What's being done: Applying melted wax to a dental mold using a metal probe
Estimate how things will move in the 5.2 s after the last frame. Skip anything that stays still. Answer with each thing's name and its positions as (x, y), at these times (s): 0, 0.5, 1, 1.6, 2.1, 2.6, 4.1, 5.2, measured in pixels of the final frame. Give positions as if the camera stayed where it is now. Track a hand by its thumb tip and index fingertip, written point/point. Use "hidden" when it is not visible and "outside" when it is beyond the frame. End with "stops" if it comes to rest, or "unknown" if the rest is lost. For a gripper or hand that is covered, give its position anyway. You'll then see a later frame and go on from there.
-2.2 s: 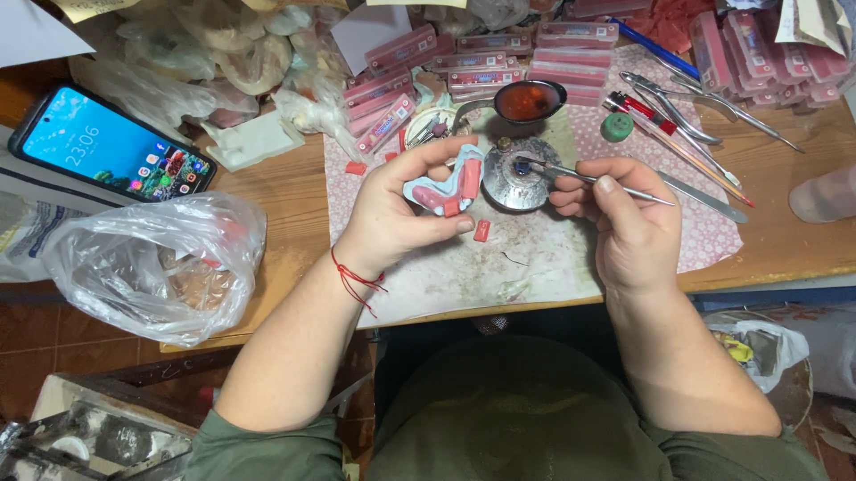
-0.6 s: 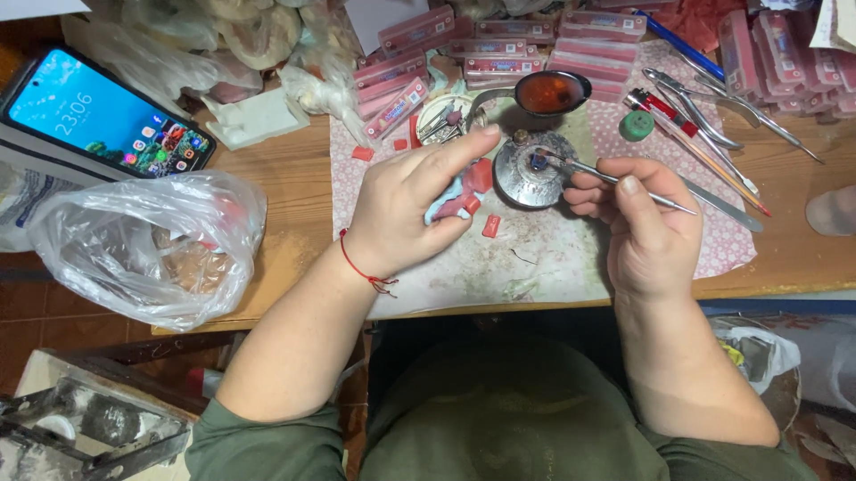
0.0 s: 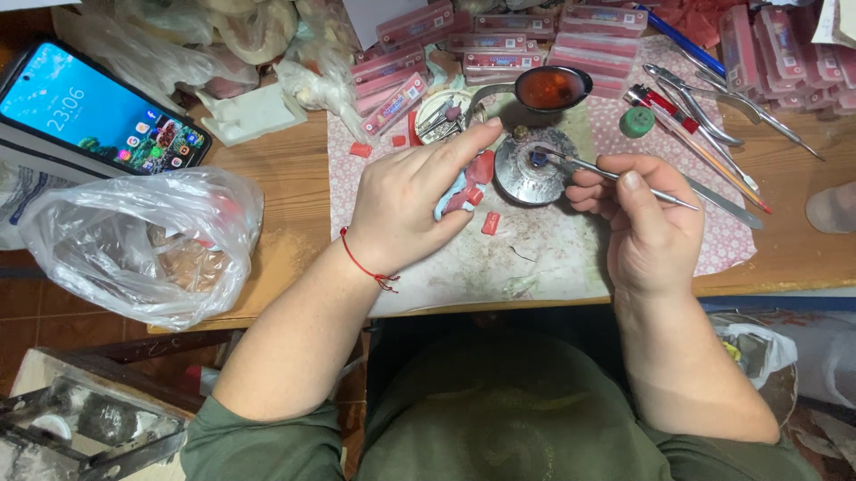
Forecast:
metal wax probe: (618, 179) (641, 126) (641, 172) (573, 207) (568, 207) (614, 164) (621, 175) (574, 220)
left hand: (454, 199)/(491, 133) (454, 197)/(487, 128) (462, 188)/(485, 125) (468, 193)/(489, 130) (470, 197)/(487, 130) (447, 196)/(485, 124) (467, 193)/(494, 126) (485, 204)/(503, 132)
right hand: (624, 174)/(606, 165) (648, 115)/(625, 108) (648, 165)/(619, 159) (565, 206)/(546, 194) (571, 212)/(551, 198) (613, 154)/(602, 152) (623, 169)/(600, 158) (568, 234)/(538, 215)

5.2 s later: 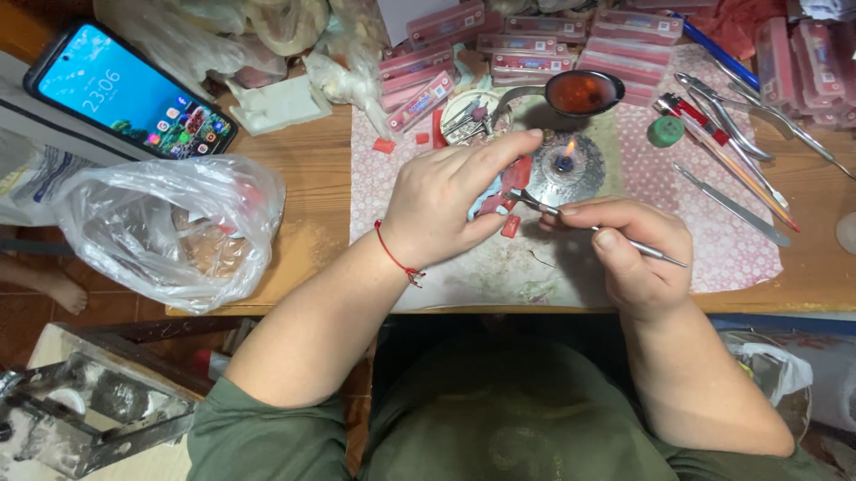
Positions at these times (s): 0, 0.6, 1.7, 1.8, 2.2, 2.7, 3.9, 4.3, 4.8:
metal wax probe: (599, 230) (598, 233) (597, 231) (598, 233) (600, 238) (598, 239) (705, 137) (638, 180) (611, 230)
left hand: (508, 209)/(534, 137) (504, 211)/(532, 132) (514, 209)/(535, 134) (512, 206)/(534, 135) (509, 204)/(531, 127) (514, 208)/(530, 118) (518, 214)/(522, 129) (523, 219)/(521, 127) (514, 215)/(537, 143)
right hand: (593, 243)/(562, 222) (590, 244)/(561, 224) (597, 245)/(568, 223) (595, 246)/(565, 224) (595, 249)/(565, 226) (593, 252)/(566, 226) (684, 131)/(670, 122) (640, 172)/(620, 164) (605, 238)/(579, 222)

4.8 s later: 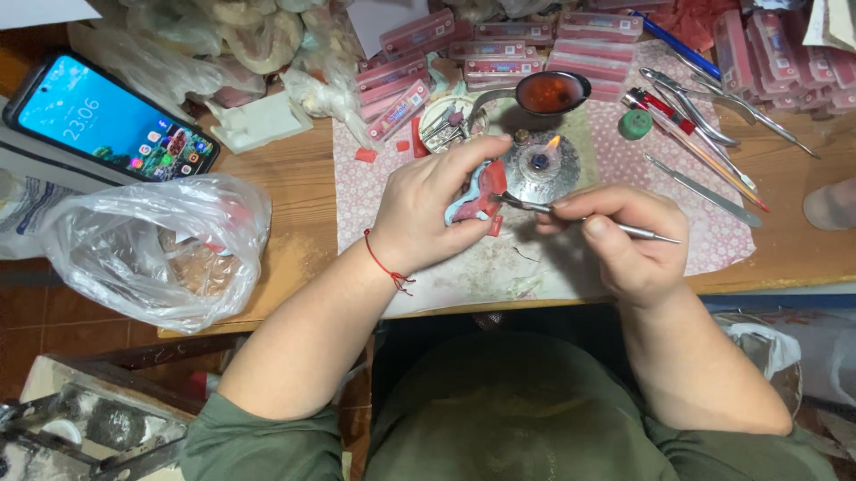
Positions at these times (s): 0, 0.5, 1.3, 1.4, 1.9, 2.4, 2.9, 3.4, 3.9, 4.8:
metal wax probe: (587, 219) (574, 227) (572, 228) (573, 231) (570, 229) (566, 224) (560, 229) (550, 235) (555, 236) (648, 135)
left hand: (495, 212)/(509, 141) (475, 215)/(499, 146) (475, 213)/(502, 146) (475, 214)/(502, 146) (478, 216)/(503, 145) (482, 215)/(504, 142) (488, 217)/(505, 147) (484, 218)/(509, 155) (480, 221)/(508, 154) (482, 213)/(502, 148)
right hand: (582, 227)/(557, 214) (582, 230)/(556, 220) (578, 228)/(558, 217) (578, 234)/(556, 222) (575, 235)/(552, 219) (572, 230)/(553, 214) (557, 229)/(537, 217) (537, 225)/(523, 225) (544, 231)/(529, 227) (645, 122)/(628, 114)

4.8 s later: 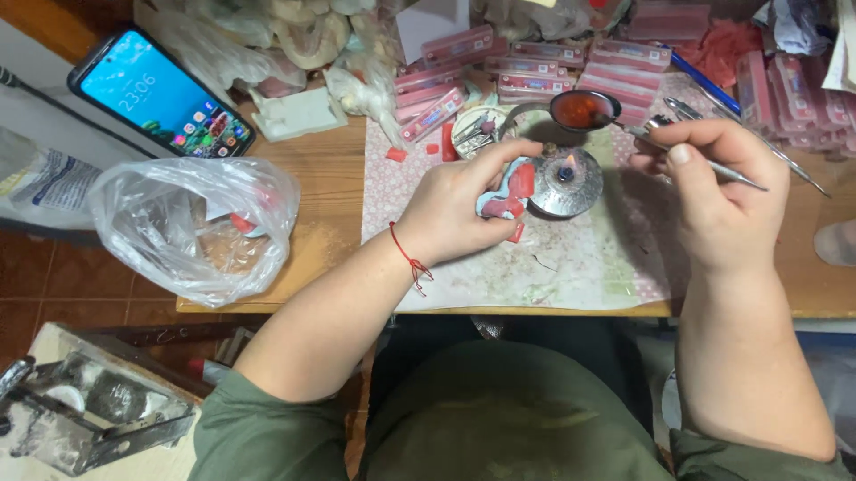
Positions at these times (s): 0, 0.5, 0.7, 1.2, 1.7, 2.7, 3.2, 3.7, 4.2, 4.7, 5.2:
light blue dental mold with red wax: (507, 191) (505, 187) (503, 188) (502, 179) (488, 155) (459, 221) (458, 220) (461, 224) stops
metal wax probe: (681, 152) (658, 189) (645, 194) (688, 166) (644, 210) stops
small red wax block: (516, 232) (516, 232) (516, 232) (516, 232) (516, 232) (508, 236) (450, 250) (452, 254) stops
left hand: (510, 217)/(537, 155) (519, 217)/(533, 141) (506, 221)/(525, 142) (505, 212)/(526, 133) (506, 191)/(499, 102) (470, 249)/(460, 171) (461, 269)/(466, 185) (472, 271)/(472, 190) (467, 269)/(471, 199) stops
right hand: (675, 142)/(659, 134) (672, 180)/(642, 175) (657, 182)/(637, 185) (688, 160)/(673, 156) (646, 217)/(637, 206) (497, 243)/(513, 230) (449, 255)/(444, 235) (456, 267)/(445, 250) (451, 260)/(449, 249) (459, 267)/(459, 243) (459, 264)/(456, 250)

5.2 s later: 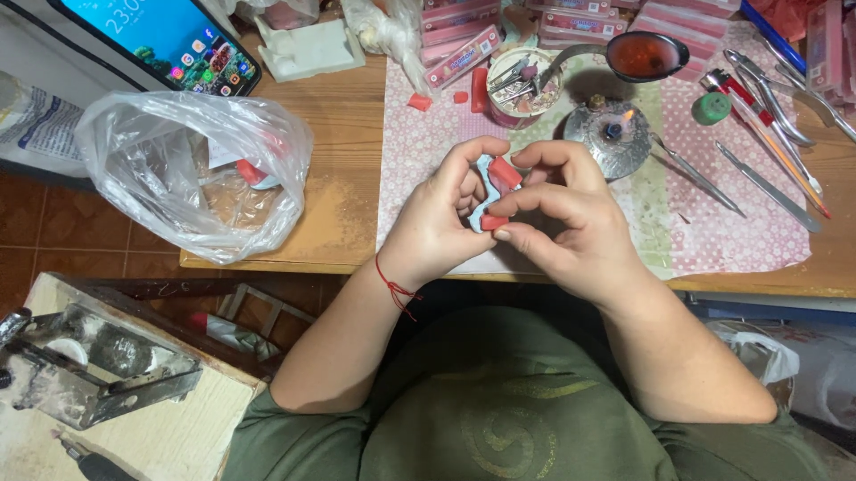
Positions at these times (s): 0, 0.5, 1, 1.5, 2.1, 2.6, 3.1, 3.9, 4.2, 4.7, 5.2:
light blue dental mold with red wax: (494, 190) (490, 188) (481, 179) (473, 170) (479, 175) (487, 182) (482, 184) (476, 176) stops
small red wax block: (494, 222) (493, 219) (516, 227) (537, 234) (539, 210) (528, 192) (485, 217) (481, 205) (471, 192) (472, 190) (480, 201)
left hand: (504, 227)/(505, 152) (503, 224)/(503, 151) (493, 218)/(493, 141) (484, 199)/(462, 120) (487, 206)/(469, 125) (490, 217)/(480, 132) (491, 226)/(489, 138) (495, 221)/(487, 138) (496, 216)/(485, 135) (497, 216)/(486, 136) (494, 223)/(490, 138)
right hand: (497, 229)/(494, 213) (497, 226)/(490, 211) (493, 210)/(490, 191) (535, 250)/(531, 220) (534, 224)/(529, 199) (520, 216)/(526, 176) (484, 217)/(483, 204) (482, 210)/(469, 185) (506, 212)/(502, 148) (507, 204)/(500, 163) (486, 210)/(470, 183)

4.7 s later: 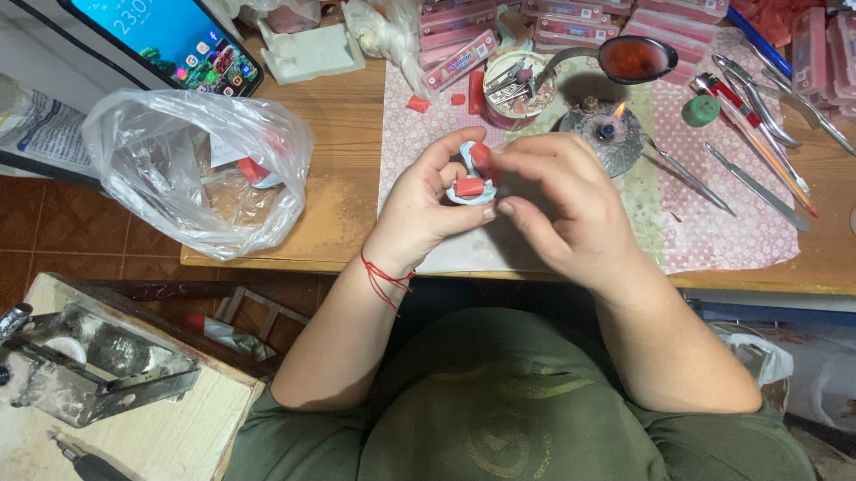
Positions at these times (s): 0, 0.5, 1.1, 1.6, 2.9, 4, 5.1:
light blue dental mold with red wax: (472, 174) (473, 171) (473, 170) (474, 172) (482, 176) (490, 175) (500, 177)
small red wax block: (469, 187) (477, 196) (479, 196) (481, 196) (479, 202) (483, 205) (487, 196)
left hand: (494, 212)/(483, 136) (490, 219)/(486, 137) (499, 210)/(474, 125) (481, 213)/(480, 132) (476, 212)/(470, 123) (487, 218)/(483, 132) (490, 207)/(490, 160)
right hand: (503, 198)/(496, 159) (482, 204)/(467, 178) (477, 217)/(465, 176) (482, 196)/(489, 178) (501, 203)/(523, 174) (502, 199)/(504, 196) (518, 197)/(547, 127)

